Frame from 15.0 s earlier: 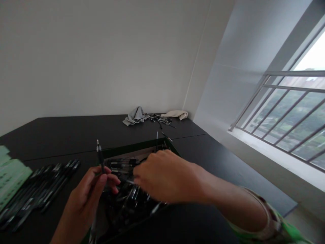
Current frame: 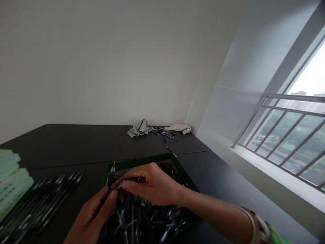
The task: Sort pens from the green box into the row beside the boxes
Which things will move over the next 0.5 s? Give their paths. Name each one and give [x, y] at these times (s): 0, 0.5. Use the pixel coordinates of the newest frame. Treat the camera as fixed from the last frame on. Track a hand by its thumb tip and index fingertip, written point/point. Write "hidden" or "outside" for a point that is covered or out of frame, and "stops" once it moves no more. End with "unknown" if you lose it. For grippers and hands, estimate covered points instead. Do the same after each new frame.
left hand: [116, 194]/[121, 185] [112, 190]/[115, 189]
right hand: [126, 183]/[115, 185] [143, 208]/[131, 195]

